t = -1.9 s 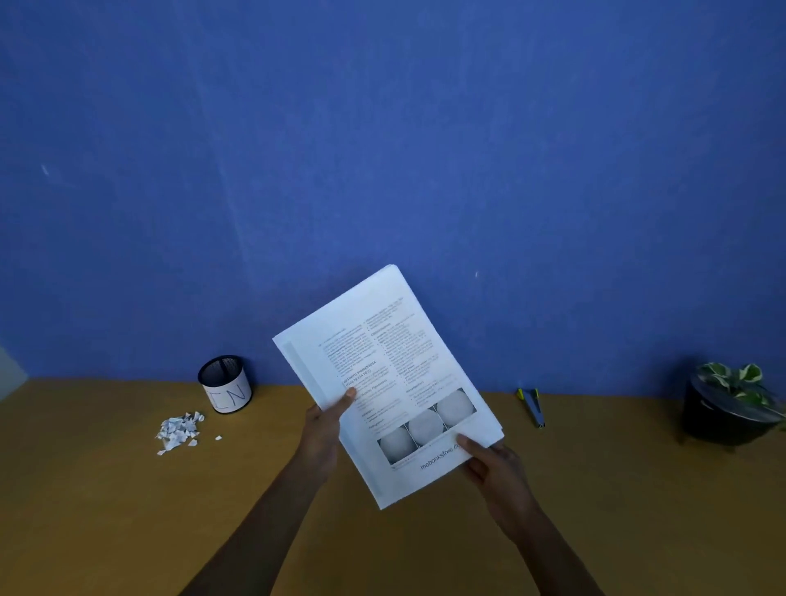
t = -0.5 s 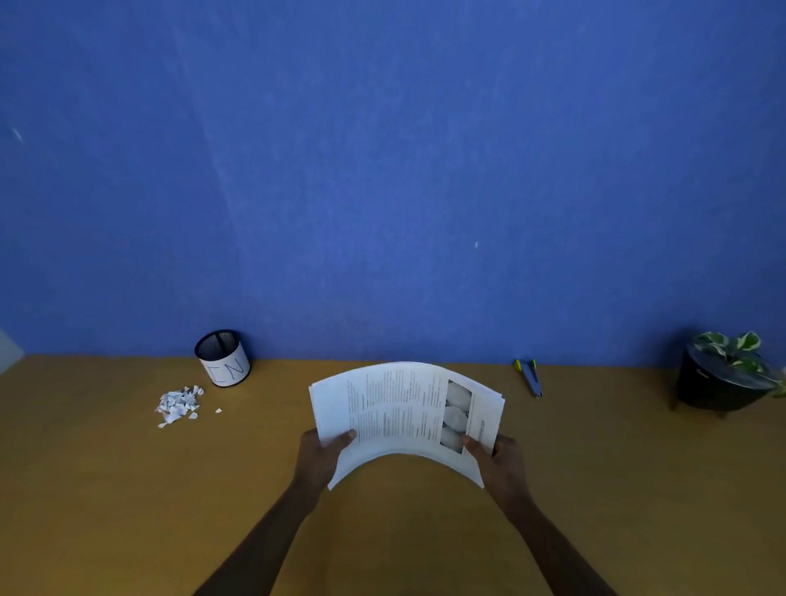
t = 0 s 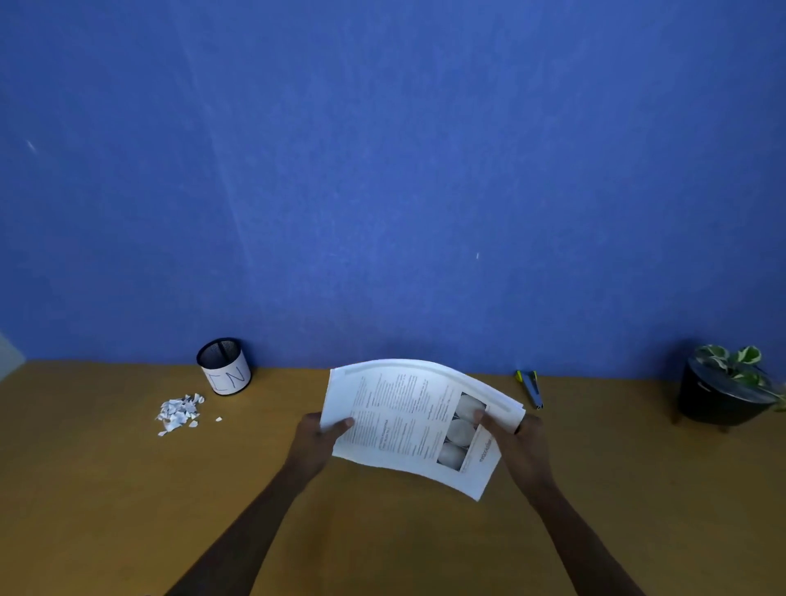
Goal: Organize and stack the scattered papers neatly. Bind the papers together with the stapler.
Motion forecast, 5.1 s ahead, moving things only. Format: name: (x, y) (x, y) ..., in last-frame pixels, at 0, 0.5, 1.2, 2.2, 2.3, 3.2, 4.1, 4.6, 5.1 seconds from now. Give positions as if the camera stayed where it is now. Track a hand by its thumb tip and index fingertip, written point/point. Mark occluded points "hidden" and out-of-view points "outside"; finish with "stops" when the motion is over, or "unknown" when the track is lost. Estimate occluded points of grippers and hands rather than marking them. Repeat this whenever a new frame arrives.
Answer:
stack of printed papers: (418, 420) (434, 395) (432, 380) (421, 380) (419, 382) (418, 354) (416, 359) (424, 361) (432, 371)
blue and yellow stapler: (531, 388) hidden hidden hidden hidden (531, 372) (530, 373) (550, 347) (549, 346)
left hand: (352, 420)/(352, 411) (371, 364)/(373, 364) (345, 321)/(361, 318) (353, 331)/(373, 323) (353, 332)/(372, 324) (361, 315)/(379, 310) (364, 322)/(382, 316) (371, 319)/(388, 309) (377, 324)/(395, 312)
right hand: (480, 415)/(482, 412) (469, 357)/(467, 361) (484, 359)/(477, 350) (511, 361)/(502, 365) (519, 371)/(511, 371) (523, 374)/(544, 374) (532, 380)/(529, 384) (542, 360)/(529, 346) (554, 348)/(531, 334)

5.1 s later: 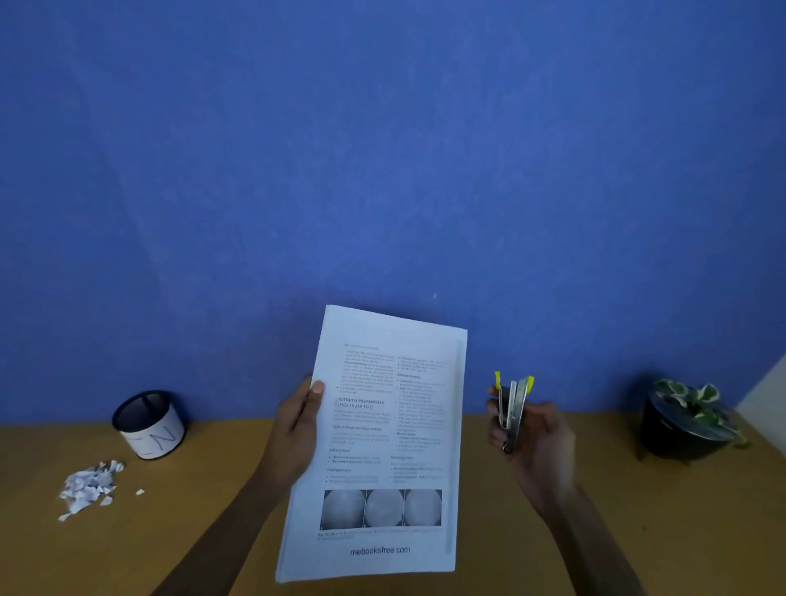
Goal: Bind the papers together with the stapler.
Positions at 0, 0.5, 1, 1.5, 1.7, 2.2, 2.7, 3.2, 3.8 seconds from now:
stack of printed papers: (384, 439) (388, 457) (398, 459) (394, 457) (387, 460) (375, 441) (382, 458) (387, 461) (367, 445)
blue and yellow stapler: (512, 408) (475, 365) (429, 332) (407, 318) (401, 320) (414, 331) (410, 337) (413, 339) (431, 340)
left hand: (320, 384)/(340, 370) (329, 393)/(352, 380) (346, 402)/(369, 390) (347, 392)/(367, 390) (353, 369)/(367, 384) (347, 368)/(354, 388) (359, 370)/(370, 384) (366, 375)/(376, 392) (338, 369)/(351, 386)
right hand: (518, 406)/(493, 390) (458, 360)/(466, 392) (400, 342)/(409, 330) (390, 322)/(405, 343) (384, 327)/(409, 350) (387, 325)/(391, 332) (378, 345)/(384, 329) (378, 342)/(385, 343) (399, 361)/(411, 322)

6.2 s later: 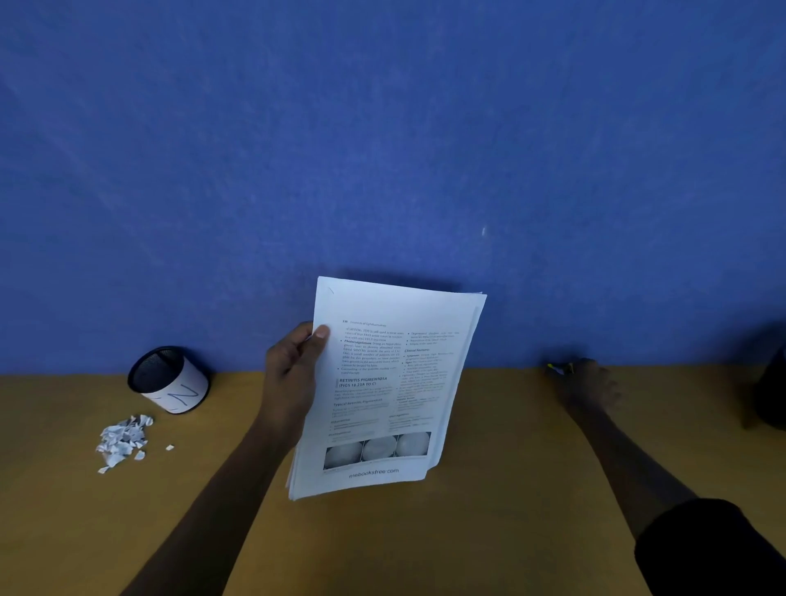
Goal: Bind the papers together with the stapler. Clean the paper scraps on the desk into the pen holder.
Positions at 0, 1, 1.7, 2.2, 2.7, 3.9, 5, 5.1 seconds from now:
stack of printed papers: (384, 387) (394, 413) (401, 462) (388, 466) (418, 424) (412, 425) (424, 435) (424, 437)
left hand: (321, 330)/(343, 332) (345, 337)/(364, 350) (366, 366)/(391, 358) (348, 411)/(362, 366) (354, 437)/(344, 404) (346, 439)/(341, 413) (348, 499)/(353, 455) (351, 501)/(355, 457)
right hand: (546, 368)/(570, 375) (462, 297)/(460, 285) (416, 255)/(413, 309) (422, 344)/(414, 347) (452, 408)/(464, 438) (469, 406)/(542, 305) (495, 470)/(494, 444) (491, 471)/(491, 448)

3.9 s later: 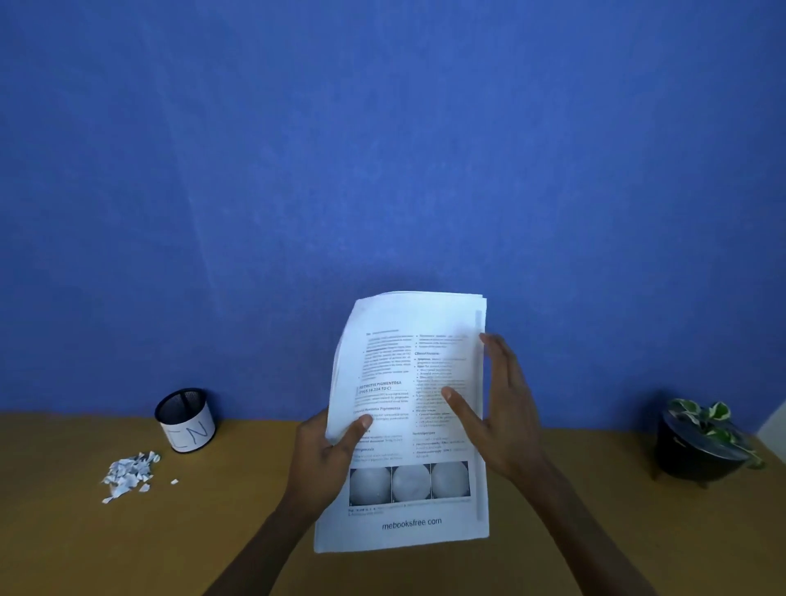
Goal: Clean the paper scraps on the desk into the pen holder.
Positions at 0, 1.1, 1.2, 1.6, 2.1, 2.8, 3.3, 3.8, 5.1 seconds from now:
stack of printed papers: (408, 418) (407, 466) (406, 469) (405, 496) (401, 500) (401, 503) (400, 495) stops
left hand: (367, 418)/(366, 398) (345, 511)/(350, 476) (345, 516)/(351, 480) (344, 531)/(345, 495) (341, 533)/(350, 494) (353, 534)/(336, 488) (303, 544)/(278, 494) (200, 558)/(180, 513) (99, 503)/(92, 476)
right hand: (446, 388)/(485, 336) (463, 489)/(461, 469) (460, 492)/(460, 475) (456, 516)/(454, 498) (465, 528)/(444, 499) (436, 522)/(446, 486) (375, 515)/(380, 471) (286, 495)/(291, 450) (151, 508)/(181, 476)

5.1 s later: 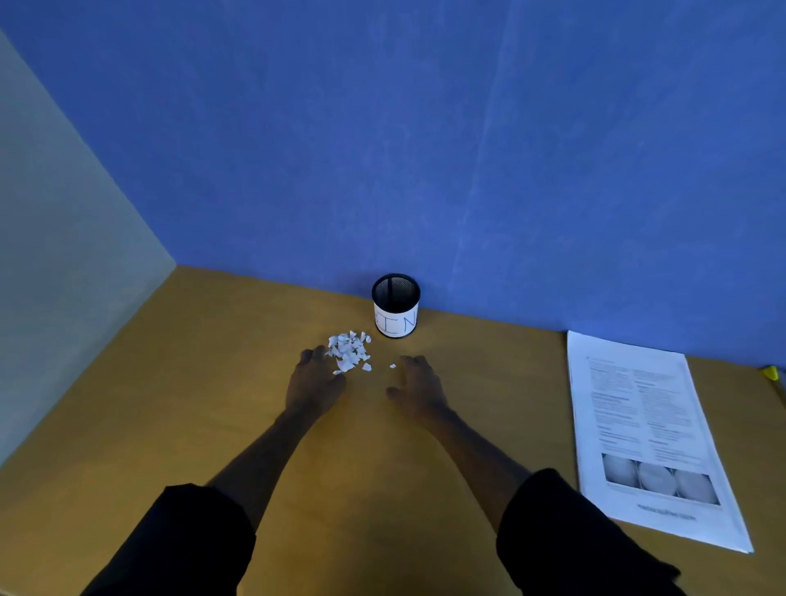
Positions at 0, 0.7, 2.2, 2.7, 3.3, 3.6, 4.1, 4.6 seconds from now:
pile of white paper scraps: (349, 350) (347, 354) (398, 292) (396, 306) (396, 306) (396, 306) hidden hidden
left hand: (339, 377)/(322, 349) (337, 358)/(344, 357) (383, 282)/(394, 273) (346, 369)/(348, 341) (332, 368)/(345, 363) (333, 367)/(342, 365) (336, 372)/(341, 369) (329, 370)/(333, 358)
right hand: (387, 390)/(401, 362) (347, 354)/(351, 347) (417, 278)/(408, 275) (376, 355)/(386, 352) (362, 361)/(362, 362) (364, 363)/(363, 363) (397, 293)/(387, 288) (394, 303)/(386, 299)

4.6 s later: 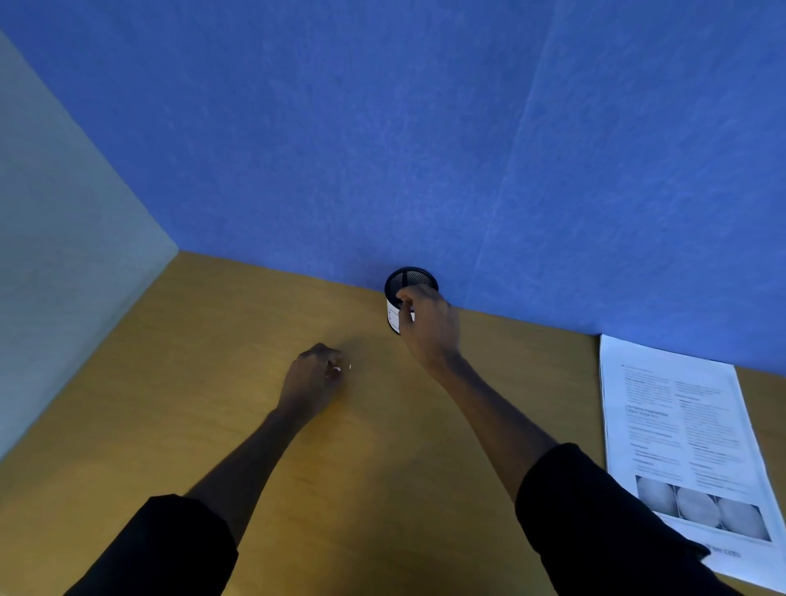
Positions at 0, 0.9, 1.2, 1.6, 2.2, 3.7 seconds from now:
left hand: (337, 371)/(342, 358) (333, 370)/(345, 366) (336, 369)/(346, 364) (338, 365)/(346, 362) (345, 369)/(347, 372) (400, 281)/(411, 268)
right hand: (409, 303)/(400, 297) (412, 300)/(409, 299) (411, 301)/(409, 300) (410, 302)/(406, 299) (412, 300)/(408, 298) (465, 286)/(462, 275)

